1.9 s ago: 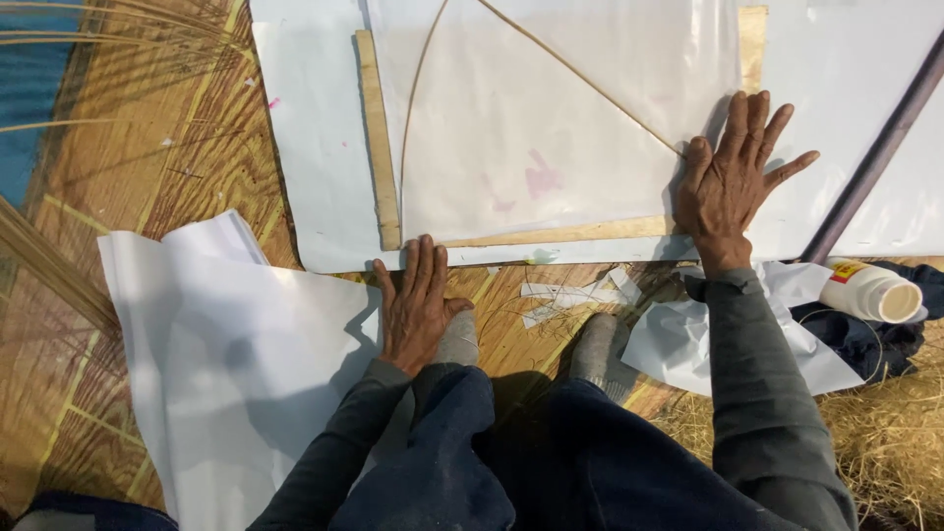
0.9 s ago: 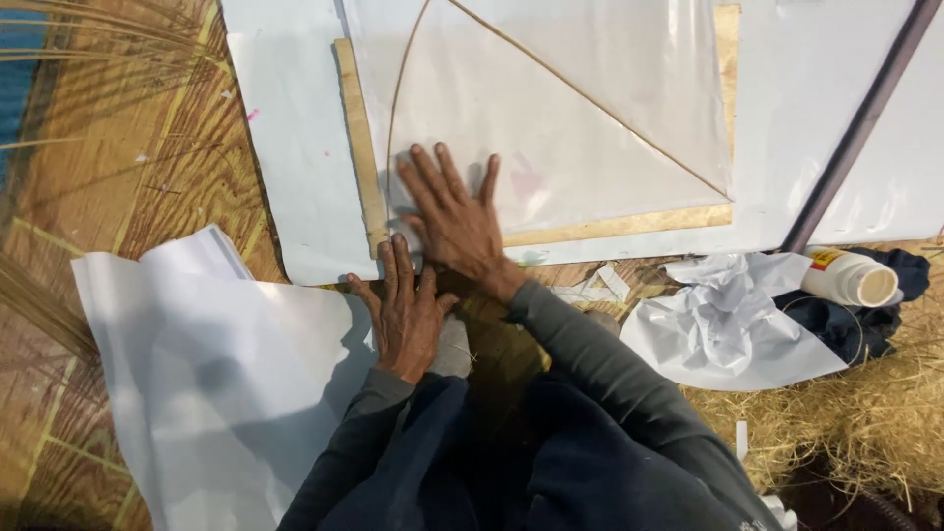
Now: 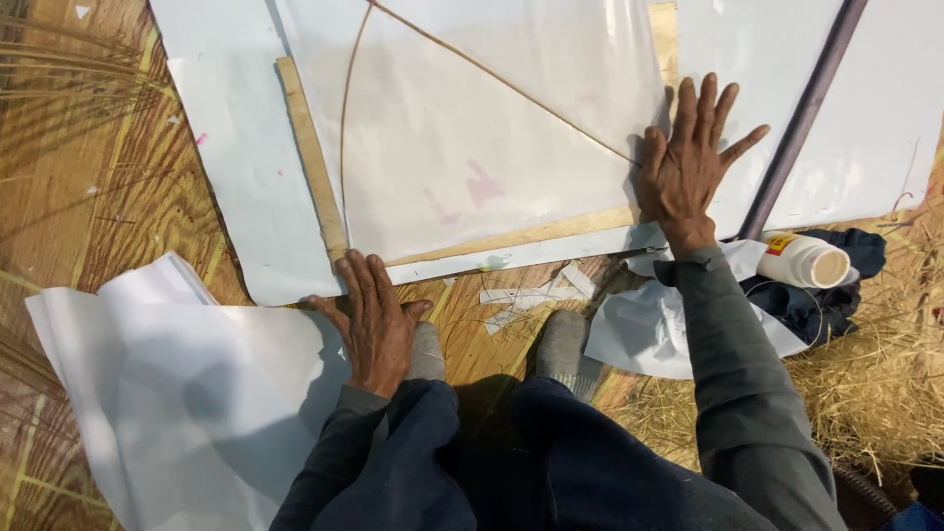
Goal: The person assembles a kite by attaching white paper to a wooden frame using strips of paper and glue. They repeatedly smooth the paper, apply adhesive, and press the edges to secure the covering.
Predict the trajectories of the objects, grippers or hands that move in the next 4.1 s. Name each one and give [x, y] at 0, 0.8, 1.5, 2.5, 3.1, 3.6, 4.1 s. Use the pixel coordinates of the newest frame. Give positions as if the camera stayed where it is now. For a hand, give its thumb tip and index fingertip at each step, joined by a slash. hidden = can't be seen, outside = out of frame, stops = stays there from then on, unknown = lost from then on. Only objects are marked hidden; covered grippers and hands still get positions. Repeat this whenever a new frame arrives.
left hand: [430, 305]/[373, 258] [475, 227]/[423, 188] [367, 252]/[322, 222] [363, 254]/[308, 230] stops
right hand: [653, 129]/[689, 80] [650, 128]/[683, 79] [736, 119]/[778, 89] [525, 209]/[602, 146] [647, 181]/[747, 136] [380, 254]/[399, 193] [581, 199]/[669, 150]

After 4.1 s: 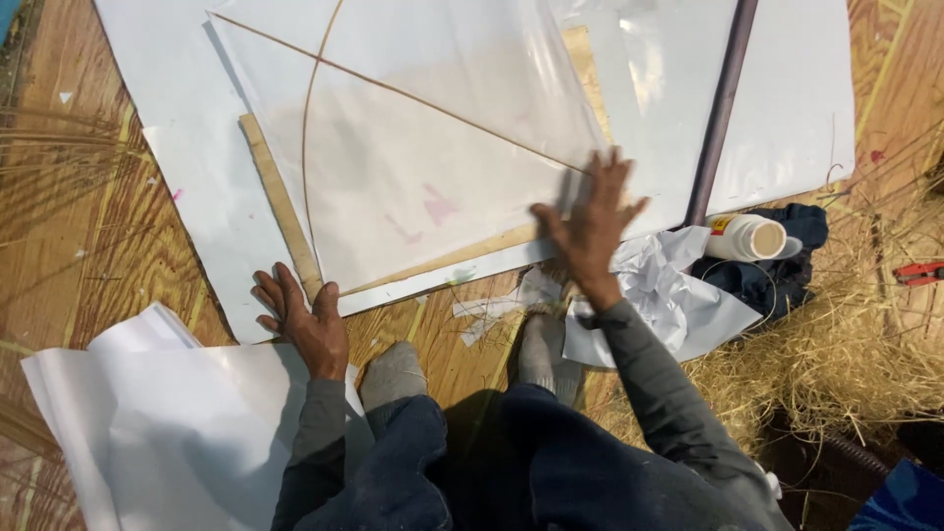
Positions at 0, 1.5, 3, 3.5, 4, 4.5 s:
white paper kite with wooden frame: [413, 100] [415, 99] [384, 51] stops
left hand: [332, 285]/[278, 267] [215, 1]/[190, 3] [451, 259]/[443, 198] [480, 292]/[468, 229] [469, 310]/[457, 250] [468, 308]/[457, 250]
right hand: [528, 204]/[596, 149] [607, 184]/[643, 168] [491, 219]/[474, 170] [504, 179]/[497, 121] [516, 137]/[528, 76] [471, 267]/[455, 210]

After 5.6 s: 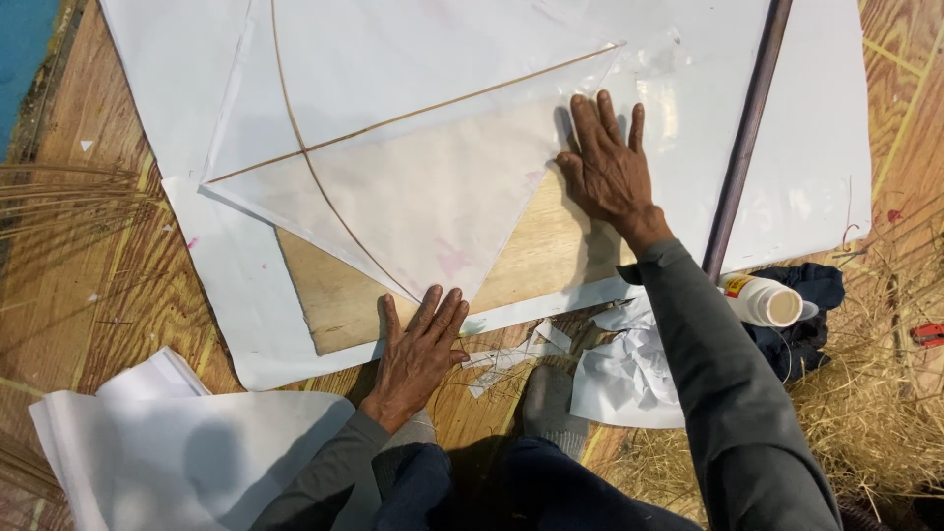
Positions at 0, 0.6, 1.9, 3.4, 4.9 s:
left hand: [464, 356]/[466, 303] [473, 354]/[469, 303] [473, 354]/[468, 303] [469, 317]/[471, 295] [462, 300]/[452, 267]
right hand: [561, 158]/[575, 99] [490, 315]/[471, 262] [487, 326]/[473, 275] [495, 287]/[508, 231] [453, 290]/[484, 209]

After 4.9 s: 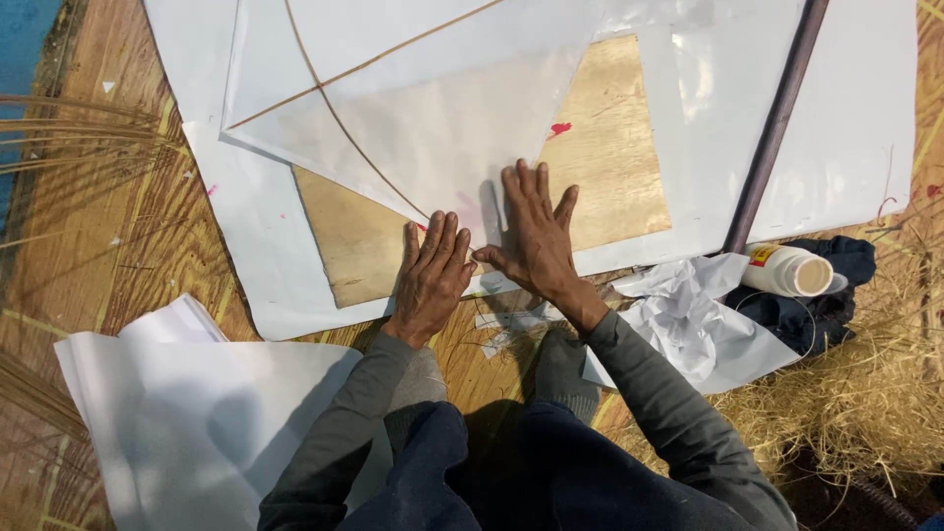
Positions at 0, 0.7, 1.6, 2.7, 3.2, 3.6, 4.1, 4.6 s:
white paper kite with wooden frame: [413, 62] [414, 43] [414, 43] [414, 43] [414, 43] [420, 34] [428, 47] [428, 53]
crumpled white paper scrap: [686, 322] [686, 322] [686, 322] [686, 322] [686, 322] [686, 322] [686, 322] [662, 393]
left hand: [478, 265]/[469, 230] [472, 268]/[467, 231] [472, 267]/[468, 231] [434, 237]/[430, 206] [286, 195]/[263, 183] [227, 129]/[224, 130] [237, 159]/[217, 147] [619, 421]/[633, 331]
right hand: [469, 254]/[504, 171] [511, 168]/[583, 80] [547, 73]/outside [554, 147]/[584, 95] [500, 287]/[520, 239] [482, 271]/[525, 220] [607, 360]/[678, 307] [627, 395]/[633, 394]

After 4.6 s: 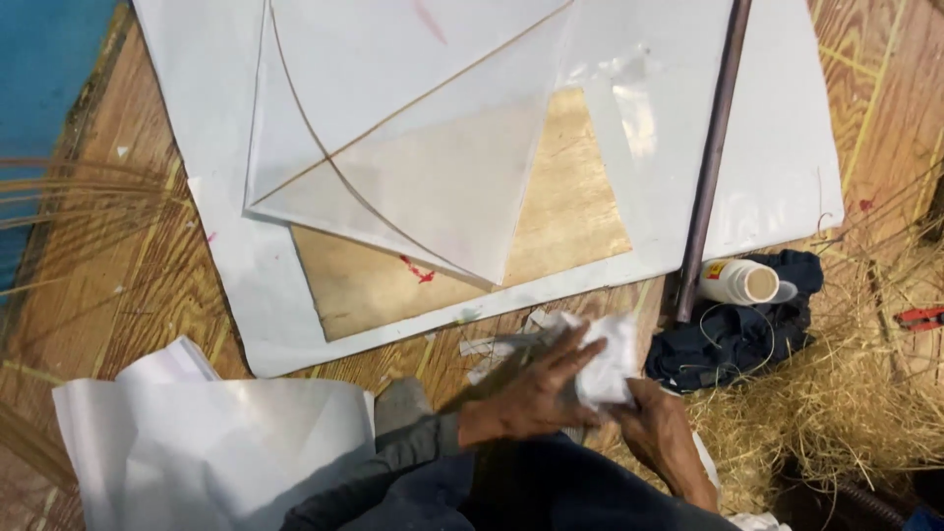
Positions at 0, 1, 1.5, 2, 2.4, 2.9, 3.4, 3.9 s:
crumpled white paper scrap: [606, 361] [559, 349] [576, 334] [602, 337] [600, 354] [596, 326] [590, 331] [589, 335]
left hand: [599, 427]/[604, 341] [567, 338]/[571, 331] [514, 307]/[520, 318] [547, 323]/[573, 335] [546, 345]/[546, 358] [518, 293]/[563, 313] [539, 326]/[551, 339] [548, 330]/[553, 333]
right hand: [610, 409]/[616, 409] [545, 370]/[554, 379] [570, 369]/[603, 328] [570, 357]/[560, 355] [558, 371]/[553, 377] [539, 363]/[551, 319] [535, 358]/[551, 366] [532, 357]/[547, 312]

